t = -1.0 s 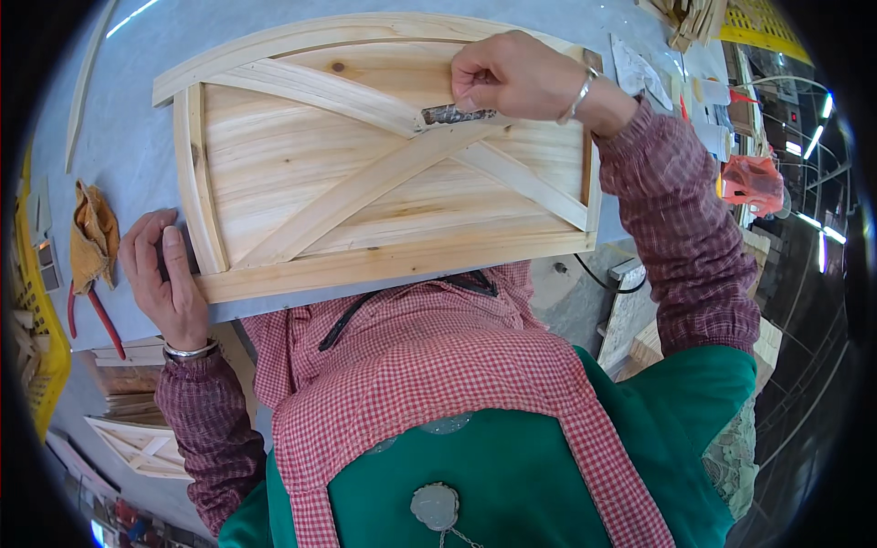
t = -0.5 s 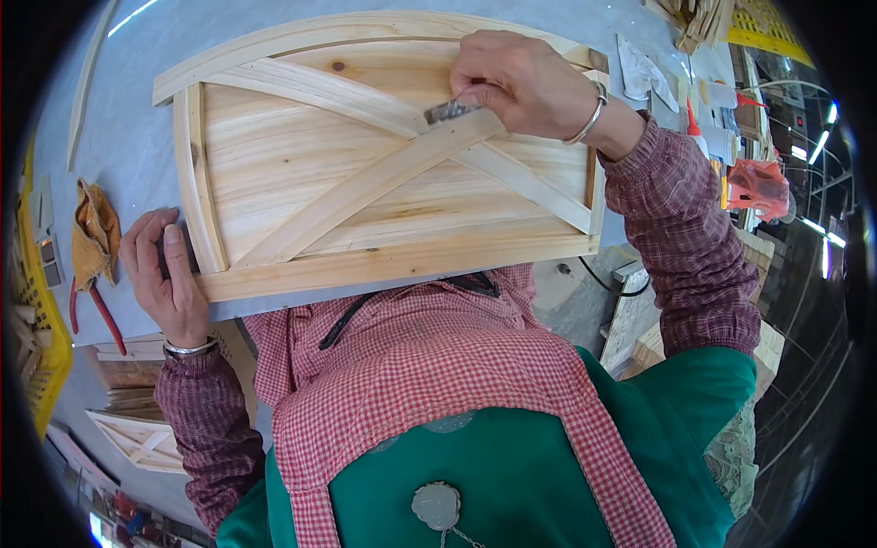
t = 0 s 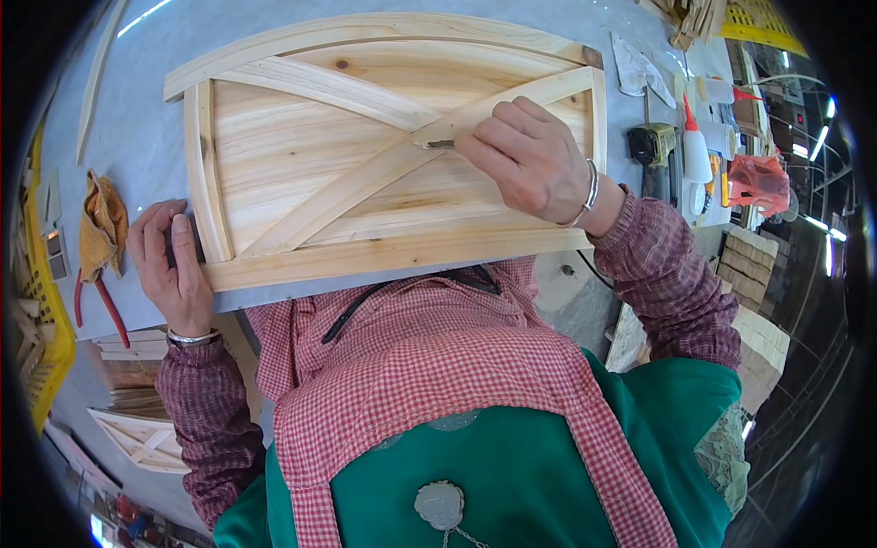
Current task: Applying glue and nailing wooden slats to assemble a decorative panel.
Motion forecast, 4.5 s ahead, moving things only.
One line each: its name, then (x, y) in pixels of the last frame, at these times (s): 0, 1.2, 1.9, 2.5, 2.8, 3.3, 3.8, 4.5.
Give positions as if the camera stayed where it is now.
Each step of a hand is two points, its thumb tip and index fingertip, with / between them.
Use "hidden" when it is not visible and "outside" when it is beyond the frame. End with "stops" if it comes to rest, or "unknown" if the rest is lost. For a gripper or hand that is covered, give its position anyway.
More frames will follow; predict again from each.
small metal scraper blade: (441, 144) (718, 149) hidden hidden hidden hidden hidden hidden
round white jar lid: hidden (675, 213) (675, 213) (675, 213) (675, 213) (743, 166) (727, 146) (759, 182)
left hand: (175, 220)/(177, 208) (158, 222)/(158, 214) (175, 205)/(173, 195) (258, 223)/(204, 181) (194, 230)/(168, 194) (236, 101)/(231, 64) (313, 66)/(313, 30) (101, 341)/(78, 320)
right hand: (494, 159)/(466, 139) (725, 146)/(725, 154) (685, 184)/(698, 183) (683, 175)/(695, 186) (692, 185)/(699, 191) (727, 153)/(746, 158) (707, 134)/(726, 135) (657, 95)/(678, 79)

